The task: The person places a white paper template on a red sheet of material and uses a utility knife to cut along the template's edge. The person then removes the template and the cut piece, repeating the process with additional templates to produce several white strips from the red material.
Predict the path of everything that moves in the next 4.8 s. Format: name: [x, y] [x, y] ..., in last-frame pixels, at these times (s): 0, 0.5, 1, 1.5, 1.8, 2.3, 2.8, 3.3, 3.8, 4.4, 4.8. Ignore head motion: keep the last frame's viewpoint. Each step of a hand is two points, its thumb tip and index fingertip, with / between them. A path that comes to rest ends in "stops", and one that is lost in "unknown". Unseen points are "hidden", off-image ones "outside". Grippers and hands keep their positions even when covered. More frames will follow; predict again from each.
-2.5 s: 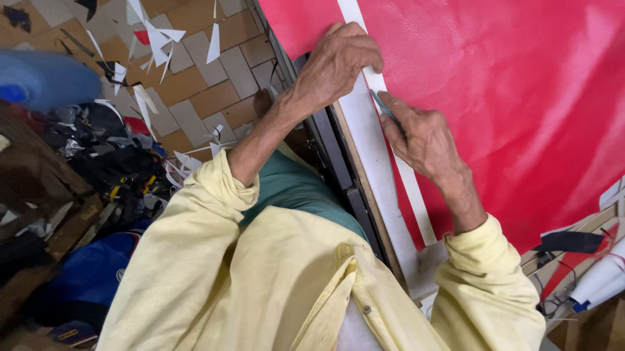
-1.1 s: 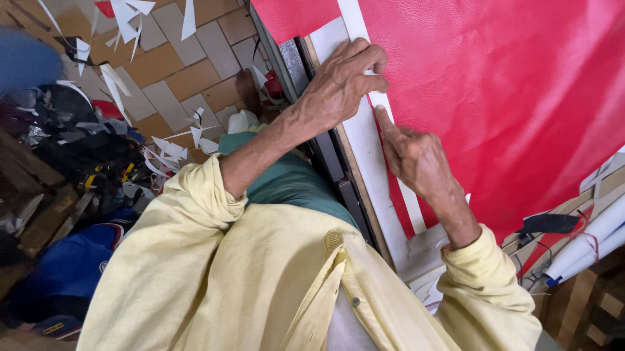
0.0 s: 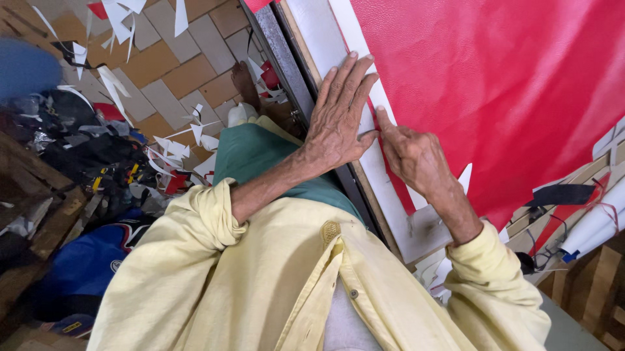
teal utility knife: hidden hidden hidden hidden hidden [414, 225] [419, 217] [419, 162] [431, 168] [388, 116] [375, 100]
thin red offcut: [400, 191] [400, 191] [400, 191] [400, 191] [400, 191] [394, 185] [248, 160] hidden hidden hidden hidden
left hand: [375, 136]/[372, 74] [375, 135]/[371, 76] [373, 135]/[383, 92] [392, 182]/[398, 150] [388, 179]/[396, 148] [389, 202]/[406, 170] [267, 168]/[261, 148] [331, 103]/[346, 69] [332, 120]/[321, 97] [371, 74]/[378, 83] [369, 76]/[379, 83]
right hand: [385, 140]/[379, 108] [395, 157]/[388, 127] [408, 191]/[401, 165] [412, 210]/[409, 186] [427, 246]/[424, 227] [409, 228]/[409, 208] [415, 221]/[428, 202] [414, 172]/[424, 152] [428, 177]/[436, 159] [385, 120]/[385, 96] [378, 114]/[372, 85]

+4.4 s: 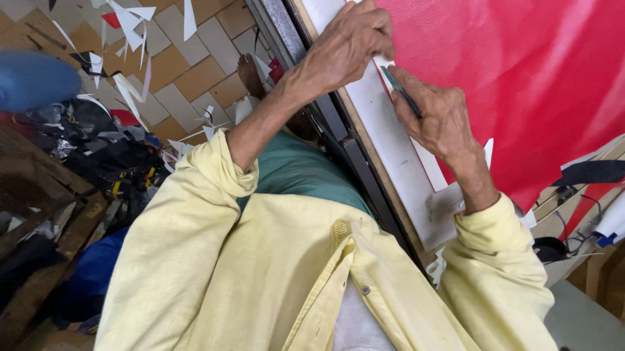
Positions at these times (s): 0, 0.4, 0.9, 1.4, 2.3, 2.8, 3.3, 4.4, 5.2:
teal utility knife: [400, 90] [386, 74] hidden hidden [439, 188] [428, 143] [384, 23] outside outside
left hand: [381, 47]/[388, 55] [378, 50]/[389, 56] [378, 50]/[388, 63] [380, 63]/[394, 60] [357, 94]/[325, 90] [335, 1]/outside outside outside outside
right hand: [398, 94]/[396, 68] [390, 89]/[382, 57] [402, 115]/[393, 85] [421, 171]/[420, 145] [432, 196]/[442, 177] [422, 155]/[432, 130] [379, 35]/[385, 13] outside outside

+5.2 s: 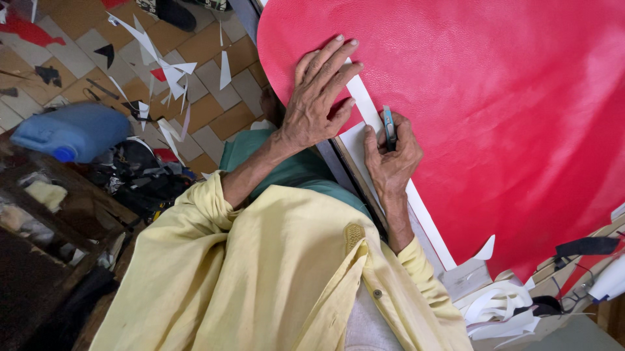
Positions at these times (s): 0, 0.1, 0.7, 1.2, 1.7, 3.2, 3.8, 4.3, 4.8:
teal utility knife: [389, 128] [389, 128] [425, 103] [343, 67] [344, 63] [399, 213] [345, 168] [308, 75] [309, 71]
left hand: [352, 104]/[360, 65] [352, 103]/[360, 66] [328, 68]/[341, 51] [323, 68]/[344, 54] [325, 66]/[340, 58] [284, 107]/[268, 84] [322, 28]/[380, 18] [318, 33]/[373, 34] [318, 43]/[344, 58]
right hand: [370, 125]/[384, 115] [370, 126]/[385, 117] [420, 114]/[425, 101] [351, 79]/[350, 67] [348, 80]/[349, 73] [396, 217]/[401, 208] [343, 170]/[353, 159] [300, 76]/[323, 68] [301, 73]/[329, 65]

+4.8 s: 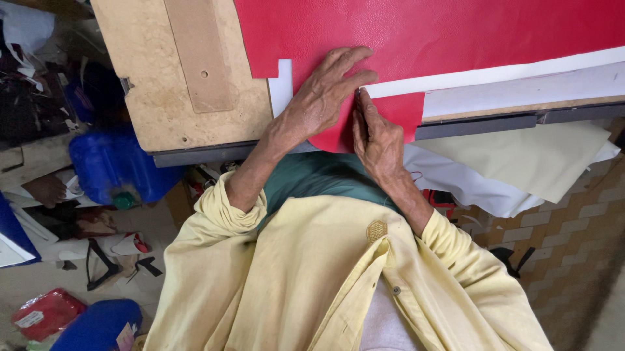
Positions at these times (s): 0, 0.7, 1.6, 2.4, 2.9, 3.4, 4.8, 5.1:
teal utility knife: [359, 109] hidden [564, 163] outside outside outside outside outside
long white template strip: [513, 72] [513, 72] [513, 72] [509, 70] [499, 70] [486, 69] stops
left hand: [343, 92]/[368, 76] [340, 97]/[363, 89] [483, 93]/[504, 79] [511, 82]/[531, 68] [515, 79]/[533, 66] [560, 96]/[567, 71] [588, 101]/[586, 66] [613, 99]/[606, 62]
right hand: [357, 116]/[365, 90] [360, 142]/[359, 106] [578, 146]/[576, 141] outside outside outside [617, 50]/[605, 43] [615, 51]/[607, 45]

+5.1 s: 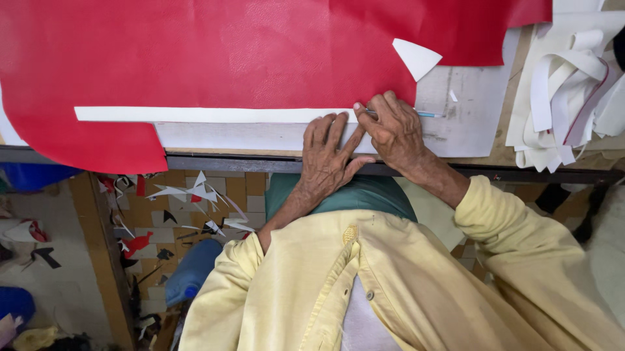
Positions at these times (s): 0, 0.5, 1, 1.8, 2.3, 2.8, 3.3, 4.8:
teal utility knife: [402, 113] [468, 103] [405, 75] [417, 65] [413, 95] [349, 104] [259, 101] [330, 110]
large red leather sheet: [254, 54] [254, 54] [264, 50] [273, 54] [236, 43] stops
long white template strip: [244, 115] [244, 115] [244, 115] [244, 115] [255, 109] [244, 112] [254, 100] [254, 100]
left hand: [372, 160]/[362, 123] [376, 160]/[366, 118] [373, 156]/[364, 116] [363, 158]/[356, 119] [210, 126]/[205, 114] [215, 124]/[207, 112] [242, 147]/[223, 117] [286, 156]/[269, 116]
right hand: [369, 114]/[359, 107] [470, 106]/[467, 99] [387, 86]/[405, 78] [408, 70]/[417, 60] [415, 97]/[410, 80] [345, 106]/[339, 86] [228, 98]/[221, 98] [293, 110]/[285, 102]

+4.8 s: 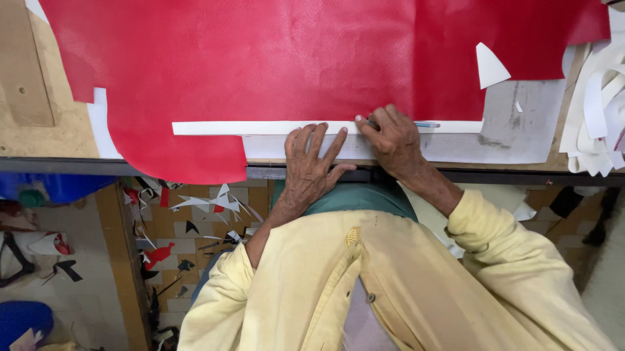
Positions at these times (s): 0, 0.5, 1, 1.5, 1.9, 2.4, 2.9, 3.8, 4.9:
teal utility knife: [402, 124] [450, 118] [438, 69] [241, 82] [194, 108] [201, 111] hidden hidden [527, 105]
left hand: [355, 167]/[344, 130] [354, 161]/[343, 127] [335, 142]/[320, 122] [235, 125]/[203, 122] [244, 124]/[203, 118] [246, 122]/[207, 119] [264, 121]/[202, 120] [304, 122]/[250, 119] [288, 127]/[294, 117]
right hand: [366, 124]/[359, 117] [419, 118]/[410, 115] [434, 78]/[437, 71] [247, 86]/[236, 73] [202, 109]/[191, 105] [209, 113]/[196, 107] [260, 115]/[249, 109] [318, 116]/[302, 106] [523, 98]/[536, 92]

